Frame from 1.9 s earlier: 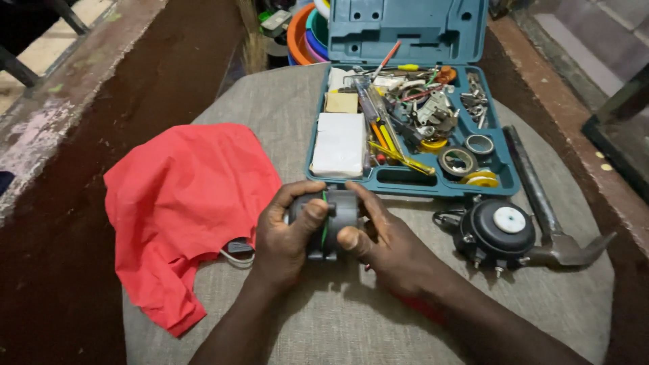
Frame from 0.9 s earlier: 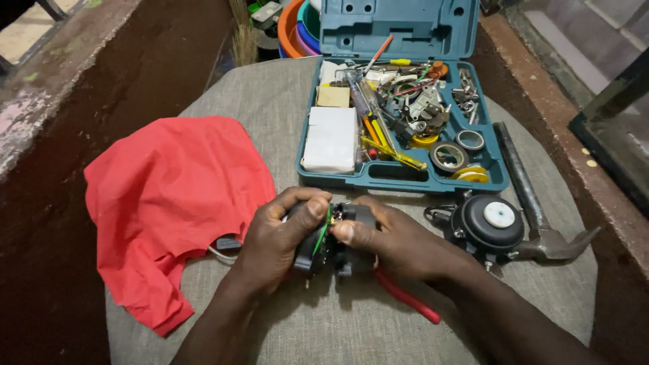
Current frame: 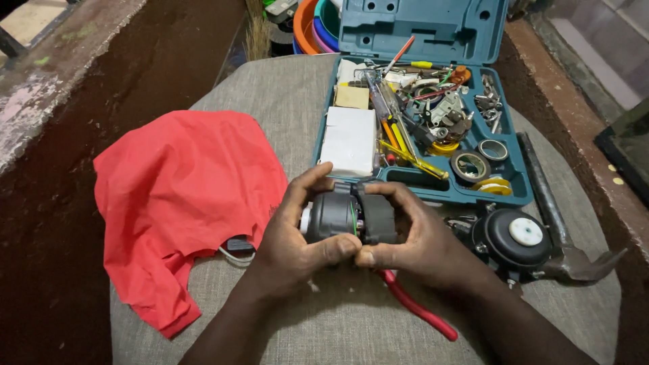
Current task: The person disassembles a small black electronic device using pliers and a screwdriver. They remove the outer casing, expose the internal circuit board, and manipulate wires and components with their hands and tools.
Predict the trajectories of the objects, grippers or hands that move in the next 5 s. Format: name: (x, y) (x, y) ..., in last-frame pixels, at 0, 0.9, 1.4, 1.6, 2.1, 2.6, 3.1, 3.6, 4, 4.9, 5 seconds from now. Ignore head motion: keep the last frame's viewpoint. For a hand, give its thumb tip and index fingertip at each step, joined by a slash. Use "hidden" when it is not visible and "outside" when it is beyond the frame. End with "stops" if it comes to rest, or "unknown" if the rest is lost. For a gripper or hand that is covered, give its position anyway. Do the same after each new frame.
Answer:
black round motor with cover and green circuit board: (349, 219) (347, 222) (356, 228) (357, 230) (352, 233) (332, 216) (361, 231) (351, 234) (354, 240) (364, 224) (366, 224)
left hand: (352, 243)/(329, 170) (368, 262)/(344, 194) (374, 273)/(351, 205) (374, 275)/(354, 206) (373, 272)/(354, 205) (348, 238)/(327, 190) (377, 257)/(354, 201) (370, 268)/(354, 205) (368, 263)/(355, 213) (340, 205)/(357, 207) (341, 205)/(358, 207)
right hand: (360, 260)/(363, 194) (369, 269)/(372, 180) (360, 260)/(356, 195) (365, 254)/(356, 199) (364, 250)/(349, 205) (396, 192)/(381, 187) (379, 229)/(356, 187) (378, 204)/(363, 198) (374, 198)/(361, 231) (395, 216)/(377, 184) (401, 213)/(379, 186)

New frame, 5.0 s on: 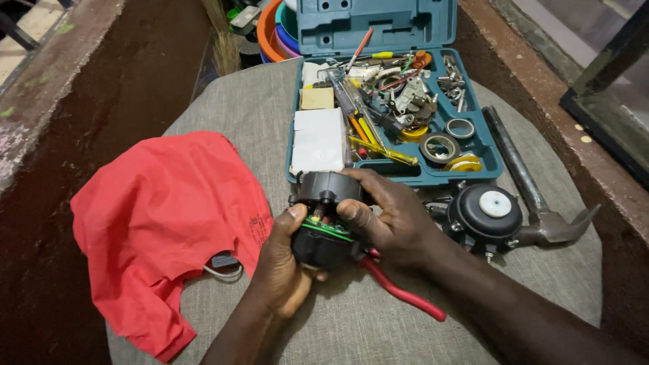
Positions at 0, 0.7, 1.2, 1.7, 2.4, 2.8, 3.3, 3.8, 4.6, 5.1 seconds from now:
black round motor with cover and green circuit board: (326, 221) (337, 228) (343, 230) (341, 227) (338, 223) (341, 227) (329, 218) (335, 226) (338, 230) (336, 234)
left hand: (300, 206)/(321, 205) (306, 225)/(343, 205) (313, 236)/(348, 207) (312, 226)/(336, 206) (345, 248)/(318, 201) (345, 249)/(322, 208) (341, 250)/(295, 189) (354, 263)/(309, 198) (361, 274)/(313, 191) (356, 273)/(311, 194)
right hand: (347, 206)/(334, 181) (364, 197)/(346, 181) (370, 199)/(352, 180) (358, 202)/(350, 172) (328, 225)/(340, 174) (354, 197)/(336, 189) (366, 228)/(346, 174) (369, 208)/(343, 178) (369, 198)/(354, 183) (364, 193)/(347, 189)

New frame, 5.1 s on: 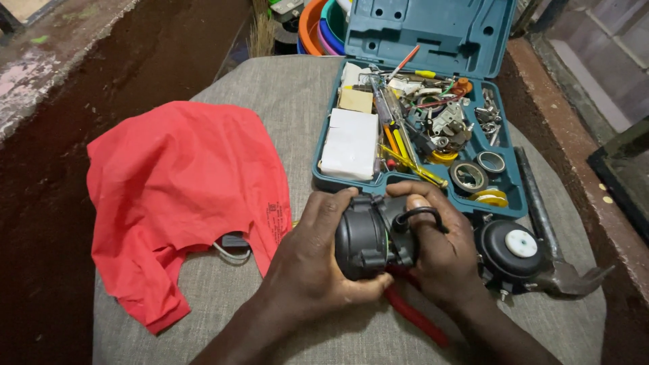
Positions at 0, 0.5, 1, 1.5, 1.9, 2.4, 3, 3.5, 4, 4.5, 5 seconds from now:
black round motor with cover and green circuit board: (374, 236) (372, 232) (359, 214) (374, 220) (369, 221) (369, 225) (355, 218) (357, 217) (343, 209) (388, 220) (378, 225)
left hand: (388, 280)/(357, 190) (391, 275)/(351, 187) (383, 243)/(331, 176) (396, 260)/(351, 183) (393, 260)/(358, 187) (392, 266)/(361, 187) (373, 253)/(347, 185) (369, 242)/(345, 188) (313, 184)/(353, 198) (378, 243)/(360, 208) (378, 265)/(356, 194)
right hand: (416, 201)/(391, 194) (413, 194)/(383, 190) (386, 226)/(384, 174) (397, 218)/(401, 183) (399, 217)/(402, 188) (404, 217)/(405, 195) (403, 204)/(385, 197) (413, 191)/(396, 196) (371, 266)/(382, 173) (400, 247)/(394, 179) (368, 243)/(399, 184)

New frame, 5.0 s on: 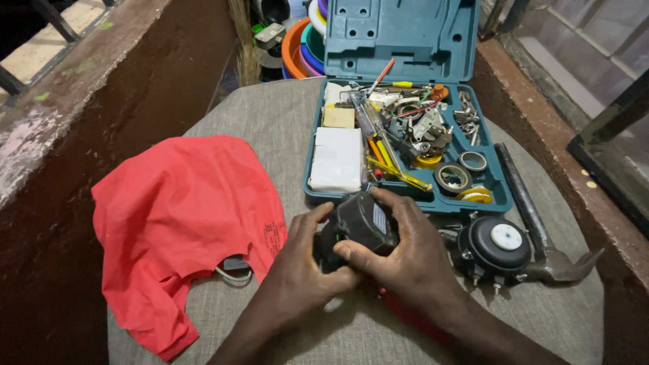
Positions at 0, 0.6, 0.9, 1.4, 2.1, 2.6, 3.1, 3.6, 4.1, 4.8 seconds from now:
black round motor with cover and green circuit board: (354, 232) (351, 240) (353, 243) (358, 247) (364, 249) (366, 251) (361, 240) (340, 259) (332, 253) (326, 256)
left hand: (357, 270)/(332, 205) (337, 250)/(332, 212) (338, 250)/(341, 215) (341, 258)/(348, 216) (340, 268)/(348, 215) (342, 277)/(349, 221) (351, 269)/(336, 197) (328, 242)/(325, 220) (332, 250)/(319, 223) (325, 235)/(323, 215)
right hand: (344, 249)/(372, 191) (373, 214)/(361, 216) (374, 207)/(372, 233) (379, 205)/(385, 233) (395, 199)/(393, 232) (396, 213)/(384, 231) (376, 268)/(364, 204) (351, 312)/(346, 217) (336, 302)/(337, 211) (338, 301)/(325, 224)

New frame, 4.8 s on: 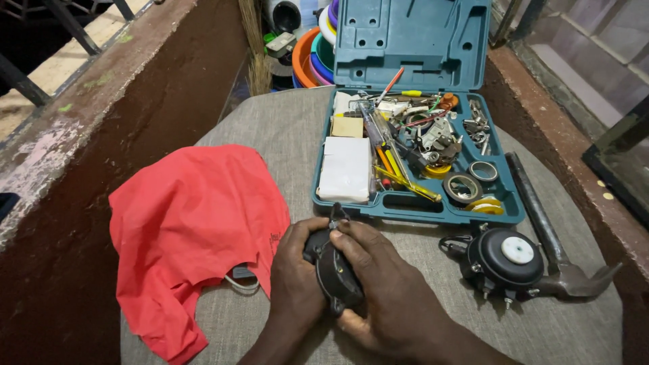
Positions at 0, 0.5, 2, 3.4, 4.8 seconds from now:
black round motor with cover and green circuit board: (334, 267) (336, 267) (346, 297) (346, 297) (309, 293)
orange and black handled cutting pliers: hidden hidden hidden (227, 264) (415, 186)
left hand: (333, 246)/(331, 225) (336, 249)/(326, 230) (231, 270)/(222, 284) (217, 266)/(206, 248) (307, 318)/(295, 264)
right hand: (345, 313)/(333, 235) (356, 302)/(335, 241) (375, 287)/(363, 257) (387, 268)/(381, 242) (431, 240)/(401, 196)

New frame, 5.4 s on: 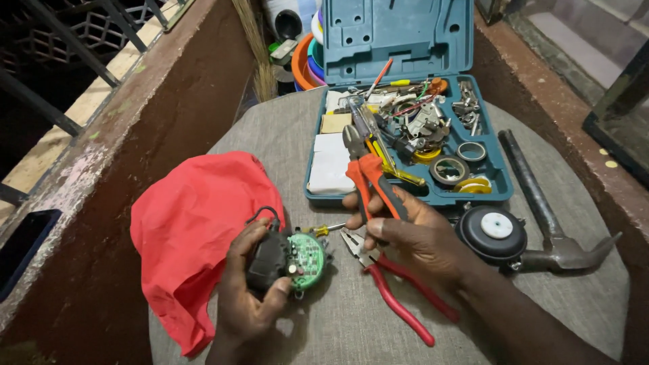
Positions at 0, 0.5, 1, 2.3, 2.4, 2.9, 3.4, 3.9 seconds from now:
black round motor with cover and green circuit board: (287, 264) (281, 276) (274, 276) (316, 284) (316, 292) (322, 299) (325, 300) (327, 292)
orange and black handled cutting pliers: (368, 170) (342, 218) (345, 250) hidden hidden (341, 262) stops
left hand: (283, 282)/(263, 230) (244, 280)/(252, 237) (238, 284)/(242, 237) (304, 293)/(305, 243) (302, 296)/(308, 248) (332, 306)/(328, 260) (351, 318)/(335, 265) (364, 328)/(318, 286)
right hand: (370, 231)/(374, 214) (370, 256)/(361, 253) (355, 276)/(368, 271) (320, 330)/(315, 246) (326, 326)/(318, 275) (346, 281)/(340, 269) (358, 260)/(369, 279) (392, 261)/(387, 262)

